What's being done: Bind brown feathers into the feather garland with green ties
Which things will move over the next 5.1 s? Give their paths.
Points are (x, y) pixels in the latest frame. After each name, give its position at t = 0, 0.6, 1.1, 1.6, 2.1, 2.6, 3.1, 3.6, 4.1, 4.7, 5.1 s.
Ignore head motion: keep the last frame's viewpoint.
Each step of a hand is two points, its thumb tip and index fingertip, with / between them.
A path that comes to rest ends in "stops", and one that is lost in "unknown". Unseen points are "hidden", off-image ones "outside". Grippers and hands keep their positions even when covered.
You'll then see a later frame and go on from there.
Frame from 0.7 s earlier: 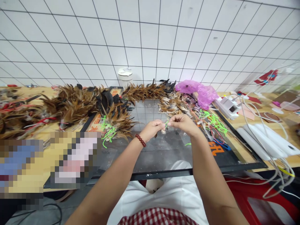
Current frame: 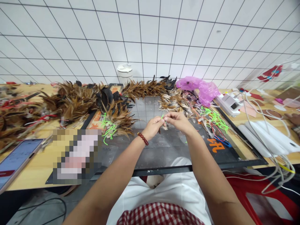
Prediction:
brown feather bundle with green tie: (164, 123) (162, 120) (161, 119) (162, 120) (162, 120) (162, 119) (164, 119) (161, 120) (156, 120) (156, 105) (107, 91)
left hand: (165, 119)/(165, 126) (163, 118)/(163, 121) (157, 117)/(163, 116) (158, 117)/(163, 116) (158, 117)/(163, 116) (158, 117)/(162, 116) (155, 115)/(156, 117) (154, 109)/(155, 116) (160, 114)/(160, 118) (158, 115)/(153, 110) (110, 98)/(103, 94)
right hand: (165, 118)/(164, 120) (163, 121)/(166, 121) (162, 116)/(163, 118) (163, 118)/(163, 118) (164, 115)/(166, 118) (164, 115)/(166, 116) (171, 111)/(172, 115) (166, 113)/(166, 116) (160, 119)/(160, 121) (161, 117)/(162, 113) (158, 119)/(158, 117)

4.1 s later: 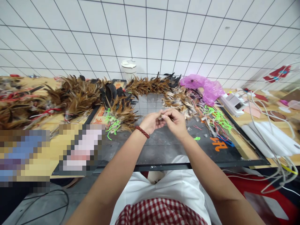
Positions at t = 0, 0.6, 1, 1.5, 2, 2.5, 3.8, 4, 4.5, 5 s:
brown feather bundle with green tie: (160, 117) (160, 102) (112, 86) (115, 93) (117, 100) stops
left hand: (164, 111)/(164, 115) (163, 112)/(157, 106) (115, 94)/(108, 89) unknown
right hand: (164, 116)/(164, 118) (166, 114)/(166, 110) (163, 116)/(162, 114) (166, 114)/(165, 112) (190, 104)/(187, 104) (172, 118)/(172, 119) (177, 106)/(174, 105) (177, 104)/(176, 104) (171, 109)/(173, 107) (172, 108)/(173, 107)

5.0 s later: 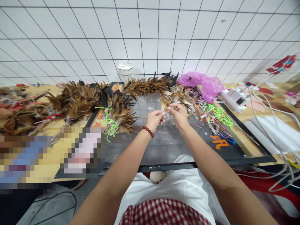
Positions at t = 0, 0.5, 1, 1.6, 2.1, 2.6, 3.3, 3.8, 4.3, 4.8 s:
small bunch of loose brown feathers: (164, 109) (163, 107) (165, 108) (158, 104) (164, 107) (166, 109) (160, 110) (155, 103) (165, 107) (148, 103)
left hand: (167, 112)/(166, 115) (167, 112)/(165, 115) (166, 112)/(166, 113) (161, 108)/(160, 111) (166, 111)/(165, 112) (166, 112)/(165, 115) (160, 108)/(159, 111) (160, 108)/(159, 110) (168, 112)/(167, 114) (155, 105)/(152, 108)
right hand: (169, 107)/(170, 106) (166, 108)/(168, 112) (167, 106)/(169, 112) (171, 111)/(170, 112) (167, 109)/(168, 110) (168, 107)/(172, 111) (171, 109)/(170, 109) (168, 109)/(169, 111) (166, 108)/(169, 111) (167, 112)/(167, 112)

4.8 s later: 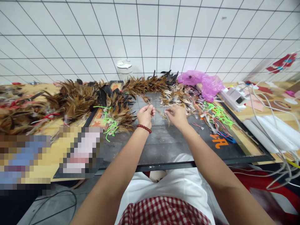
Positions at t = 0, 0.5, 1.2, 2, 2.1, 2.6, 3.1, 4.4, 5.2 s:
small bunch of loose brown feathers: (148, 102) (152, 101) (151, 101) (163, 105) (164, 105) (164, 104) (160, 101) (165, 106) (149, 99)
left hand: (154, 104)/(152, 107) (158, 106)/(156, 108) (158, 106)/(156, 108) (164, 111)/(163, 110) (165, 111)/(163, 111) (165, 109)/(163, 110) (162, 108)/(160, 109) (167, 113)/(167, 114) (156, 104)/(155, 105)
right hand: (167, 111)/(166, 111) (169, 110)/(167, 111) (165, 110)/(165, 112) (165, 107)/(165, 110) (167, 106)/(167, 108) (165, 107)/(166, 110) (165, 109)/(166, 110) (164, 111)/(163, 108) (165, 117)/(165, 116)

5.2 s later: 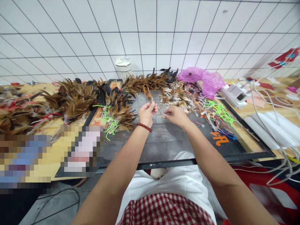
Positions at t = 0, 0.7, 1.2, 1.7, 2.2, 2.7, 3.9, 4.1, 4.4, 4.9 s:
small bunch of loose brown feathers: (149, 97) (164, 103) (152, 98) (161, 102) (159, 102) (158, 100) (158, 100) (160, 101) (160, 102) (166, 103)
left hand: (156, 102)/(154, 104) (163, 111)/(164, 112) (156, 103)/(155, 106) (163, 108)/(161, 110) (162, 107)/(160, 109) (160, 107)/(158, 108) (159, 106)/(158, 107) (160, 106)/(159, 107) (161, 107)/(160, 107) (166, 110)/(166, 111)
right hand: (165, 115)/(165, 114) (167, 111)/(167, 111) (175, 109)/(172, 108) (171, 109)/(169, 109) (169, 108)/(166, 104) (166, 112)/(165, 113) (168, 105)/(167, 108) (165, 105)/(166, 108) (162, 107)/(163, 109) (165, 106)/(165, 109)

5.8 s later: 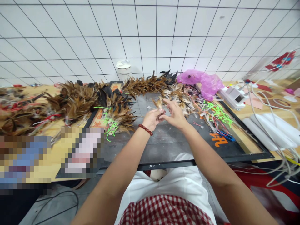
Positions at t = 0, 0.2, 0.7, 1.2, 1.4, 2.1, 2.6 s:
small bunch of loose brown feathers: (159, 104) (160, 104) (150, 101) (156, 102) (161, 104) (153, 101) (156, 102)
left hand: (163, 109)/(163, 111) (163, 109)/(163, 111) (157, 105)/(157, 107) (162, 108)/(161, 110) (165, 111)/(164, 114) (160, 106)/(159, 110) (161, 108)/(161, 112)
right hand: (162, 114)/(163, 100) (164, 112)/(165, 99) (182, 110)/(177, 110) (175, 108)/(170, 107) (169, 111)/(165, 111) (170, 108)/(167, 107) (171, 110)/(168, 110)

